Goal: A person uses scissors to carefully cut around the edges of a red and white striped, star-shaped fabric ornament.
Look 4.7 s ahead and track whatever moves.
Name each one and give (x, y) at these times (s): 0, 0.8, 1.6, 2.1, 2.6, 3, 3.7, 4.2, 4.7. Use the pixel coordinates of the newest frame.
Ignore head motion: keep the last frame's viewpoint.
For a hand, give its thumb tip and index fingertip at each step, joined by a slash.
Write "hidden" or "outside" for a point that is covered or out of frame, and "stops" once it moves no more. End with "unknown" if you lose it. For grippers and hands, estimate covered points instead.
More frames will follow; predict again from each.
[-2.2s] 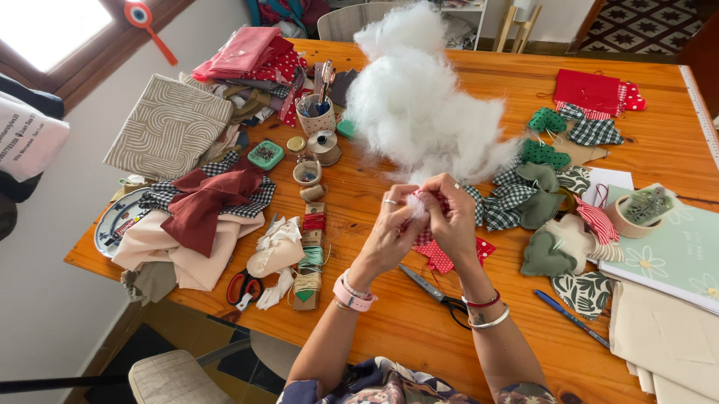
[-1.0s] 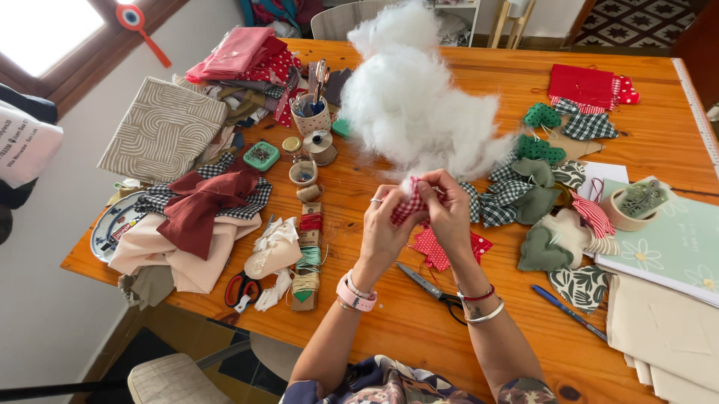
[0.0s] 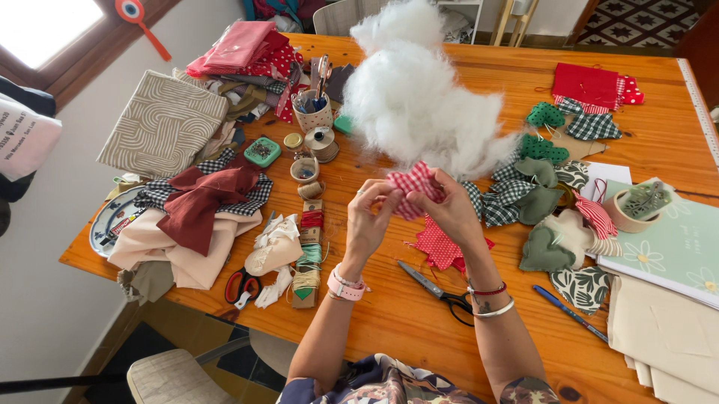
red and white gingham fabric star: (413, 189) (413, 208) (411, 208) (410, 209) (404, 207) (401, 207) (440, 182) (531, 208) (532, 211)
red fabric star with small white dots: (438, 244) (438, 244) (438, 244) (438, 244) (438, 244) (438, 244) (438, 244) (448, 238) (420, 210)
left hand: (401, 191)/(400, 192) (423, 226)/(411, 224) (419, 207)/(409, 200) (426, 220)/(417, 212) (380, 181)/(397, 180) (391, 183)/(392, 200) (401, 199)/(403, 203) (439, 230)/(438, 216) (401, 194)/(402, 190)
right hand: (404, 198)/(417, 188) (410, 192)/(411, 194) (411, 184)/(411, 185) (417, 186)/(416, 190) (423, 178)/(422, 180) (405, 186)/(408, 197) (470, 180)/(465, 183) (553, 199)/(572, 205) (417, 217)/(419, 197)

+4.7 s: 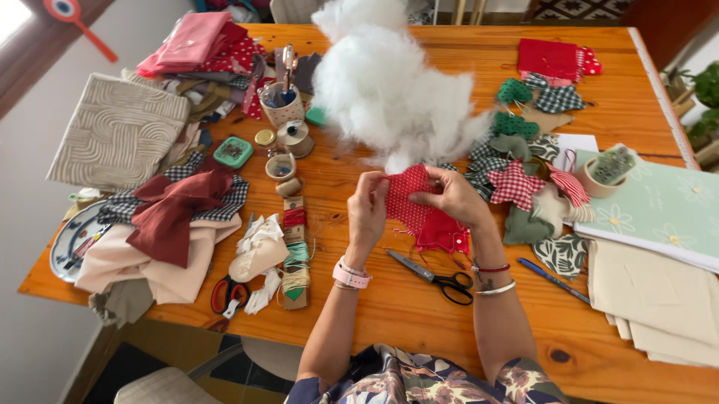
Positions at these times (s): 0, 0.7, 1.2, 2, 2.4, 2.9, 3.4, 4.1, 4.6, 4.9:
red fabric star with small white dots: (409, 196) (381, 192) (394, 199) (375, 184) (370, 193) (368, 192) (366, 191) (361, 197) stops
left hand: (384, 182)/(385, 178) (385, 202)/(367, 171) (374, 186)/(373, 182) (361, 178)/(373, 176) (367, 185)/(370, 186) (373, 189)/(374, 190) stops
right hand: (403, 203)/(403, 183) (385, 194)/(392, 170) (385, 203)/(389, 168) (377, 185)/(376, 180) (378, 192)/(373, 184) (381, 192)/(370, 190) (381, 192)/(372, 192) (382, 193)/(370, 194) (380, 196)/(367, 188) (381, 193)/(368, 185)

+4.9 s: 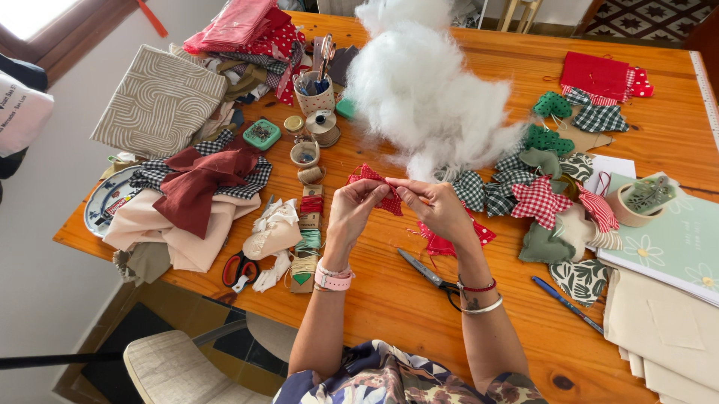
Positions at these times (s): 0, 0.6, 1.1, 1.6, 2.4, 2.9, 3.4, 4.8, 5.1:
red fabric star with small white dots: (379, 189) (378, 186) (377, 188) (377, 188) (378, 186) (372, 183) (388, 192) (399, 205) (390, 208)
left hand: (391, 186)/(393, 187) (393, 186)/(391, 184) (396, 189)/(393, 184) (392, 189)/(391, 185) (392, 184)/(392, 190) (393, 193)/(394, 191) (388, 195)/(397, 185) (394, 189)/(395, 192) (382, 190)/(379, 192)
right hand: (399, 191)/(387, 181) (397, 194)/(385, 182) (401, 195)/(390, 186) (403, 193)/(390, 185) (397, 195)/(385, 186) (389, 193)/(384, 183) (402, 187)/(400, 193) (399, 189)/(400, 187) (388, 173)/(388, 166)

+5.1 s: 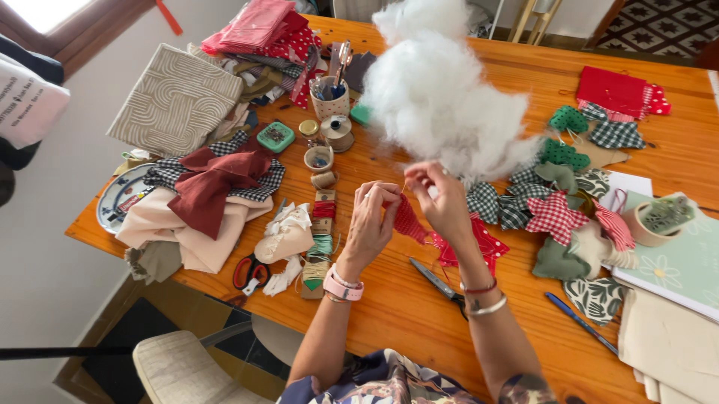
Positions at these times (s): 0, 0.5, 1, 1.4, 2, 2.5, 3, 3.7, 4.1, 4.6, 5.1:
red fabric star with small white dots: (406, 219) (376, 212) (357, 209) (344, 185) (400, 220) (381, 195) (408, 190) (417, 208) (422, 224) (416, 223) (407, 201)
small dark thread snips: hidden hidden hidden (332, 62) (461, 206) (440, 197) (439, 226) (432, 220) (453, 211) (442, 207) (438, 208)
left hand: (398, 200)/(395, 202) (359, 192)/(357, 188) (352, 197)/(351, 190) (339, 189)/(344, 191) (394, 201)/(393, 203) (386, 207)/(387, 223) (408, 216)/(404, 225) (418, 217)/(414, 233) (421, 225)/(412, 239) (417, 223)/(412, 237) (403, 203)/(407, 204)
right hand: (404, 183)/(405, 177) (353, 94)/(337, 83) (336, 81)/(338, 81) (338, 62)/(344, 56) (472, 212)/(478, 192) (447, 217)/(437, 189) (436, 233)/(430, 202) (438, 229)/(436, 213) (434, 211)/(433, 224) (425, 218)/(425, 219) (425, 215)/(427, 217)

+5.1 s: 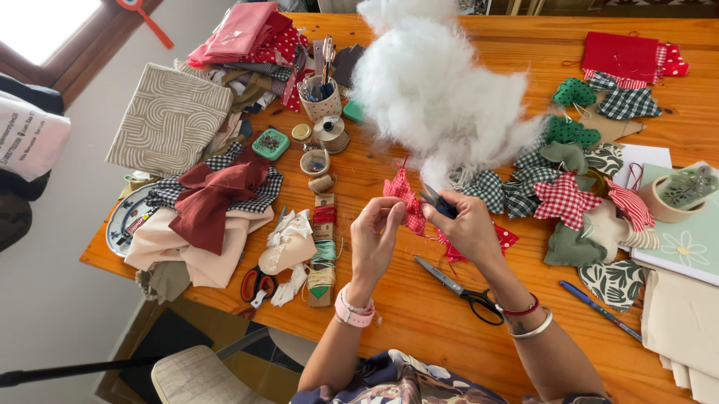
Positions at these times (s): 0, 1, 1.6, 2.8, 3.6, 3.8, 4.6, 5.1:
small dark thread snips: (438, 203) (439, 199) (433, 200) (421, 207) stops
right hand: (425, 212)/(427, 214) (422, 205)/(426, 215) (419, 209)/(428, 218) (438, 219)/(419, 200) (448, 222)/(423, 200) stops

